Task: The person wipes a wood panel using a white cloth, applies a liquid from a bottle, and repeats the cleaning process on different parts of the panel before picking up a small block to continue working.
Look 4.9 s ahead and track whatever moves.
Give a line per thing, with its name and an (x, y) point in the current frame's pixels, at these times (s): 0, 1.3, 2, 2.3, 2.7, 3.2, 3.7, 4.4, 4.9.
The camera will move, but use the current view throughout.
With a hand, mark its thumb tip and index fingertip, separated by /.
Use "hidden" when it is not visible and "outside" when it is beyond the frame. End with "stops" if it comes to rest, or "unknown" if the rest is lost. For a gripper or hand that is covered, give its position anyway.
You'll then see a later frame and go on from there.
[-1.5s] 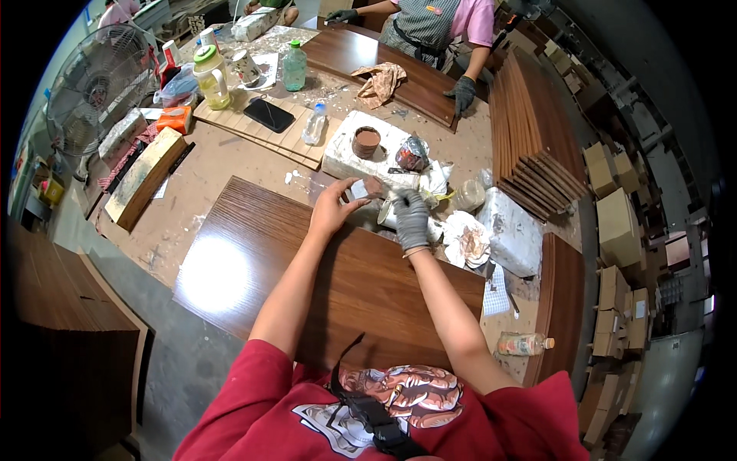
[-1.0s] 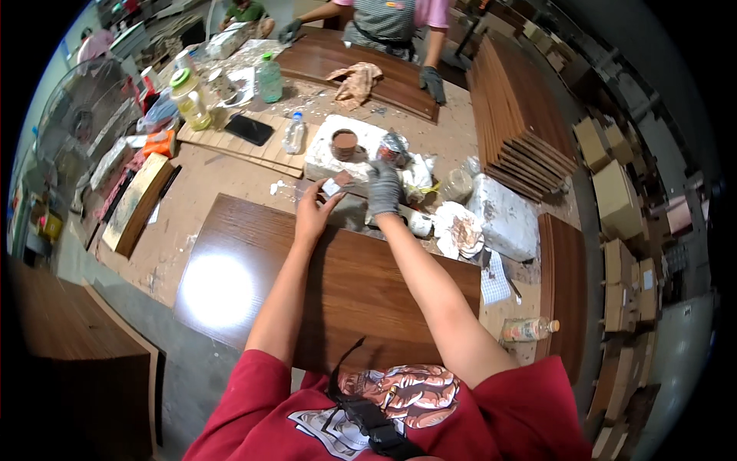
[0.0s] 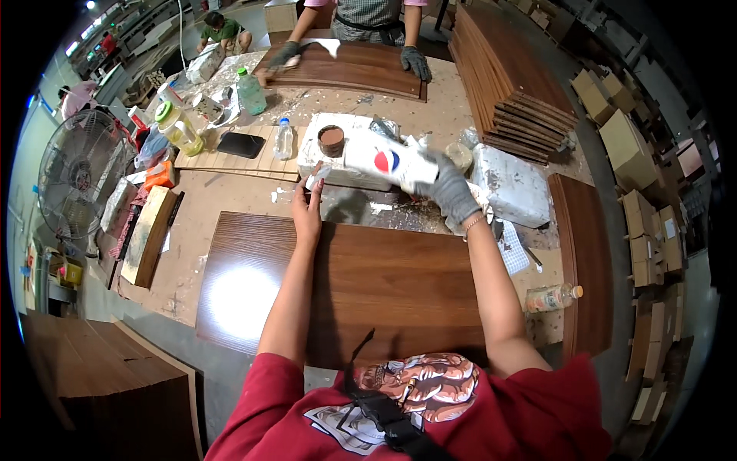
small white scraper with brown putty: (317, 175) (368, 202) (481, 297) (482, 303) (481, 298) (503, 308) (526, 303) (501, 240) (491, 249)
white Pepsi paper cup: (389, 160) (340, 127) stops
stained white cloth: (480, 204) (480, 204) (470, 206) (458, 212) (455, 187) (451, 264) (483, 279) (434, 266) (433, 265)
left hand: (319, 183)/(313, 178) (365, 208)/(364, 200) (465, 207)/(466, 189) (455, 218)/(458, 192) (440, 196)/(449, 184) (440, 299)/(457, 279) (474, 303)/(482, 292) (430, 278)/(439, 257) (429, 275)/(442, 255)
right hand: (409, 187)/(420, 156) (438, 296)/(442, 277) (490, 305)/(481, 290) (491, 310)/(481, 295) (490, 306)/(481, 293) (511, 313)/(505, 299) (526, 311)/(520, 298) (498, 258)/(503, 240) (490, 263)/(495, 246)

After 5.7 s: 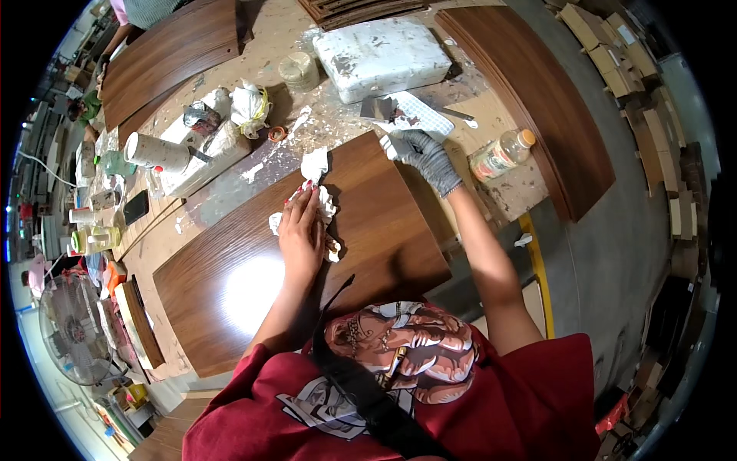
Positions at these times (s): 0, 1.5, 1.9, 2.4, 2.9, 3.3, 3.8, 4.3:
small white scraper with brown putty: (391, 146) (463, 268) (468, 269) (464, 272) (468, 269) (474, 265) (471, 251) (439, 262)
stained white cloth: (311, 204) (313, 198) (313, 198) (314, 198) (316, 198) (315, 198) (361, 153) (386, 178)
left hand: (318, 217)/(317, 190) (311, 211)/(315, 184) (313, 210)/(315, 185) (312, 211)/(315, 186) (313, 211)/(315, 185) (312, 211)/(314, 185) (372, 160)/(374, 132) (394, 182)/(396, 161)
right hand: (399, 157)/(396, 137) (461, 282)/(477, 262) (464, 280)/(481, 263) (463, 282)/(479, 264) (463, 281)/(480, 263) (467, 278)/(484, 259) (465, 265)/(483, 243) (444, 284)/(452, 250)

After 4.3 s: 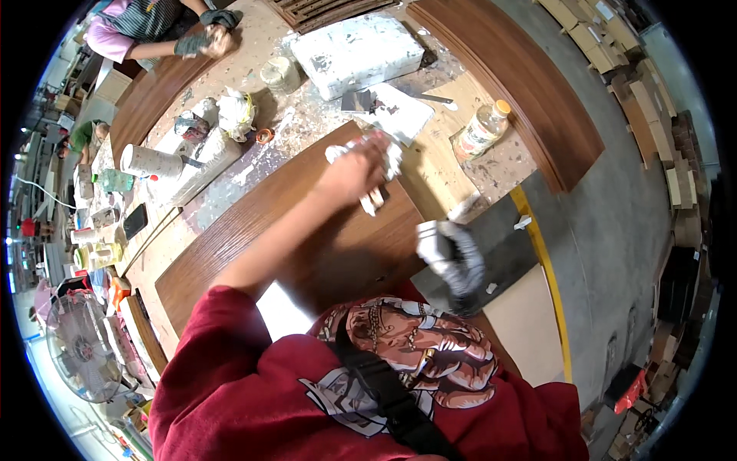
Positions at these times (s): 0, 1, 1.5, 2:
small white scraper with brown putty: (430, 240) (535, 246) (513, 238) (458, 231)
stained white cloth: (371, 165) (439, 269) (345, 207) (340, 215)
left hand: (379, 167)/(379, 147) (440, 296)/(459, 290) (351, 222)/(347, 191) (358, 236)/(345, 208)
right hand: (437, 262)/(442, 227) (537, 272)/(547, 240) (521, 250)/(508, 231) (466, 236)/(460, 217)

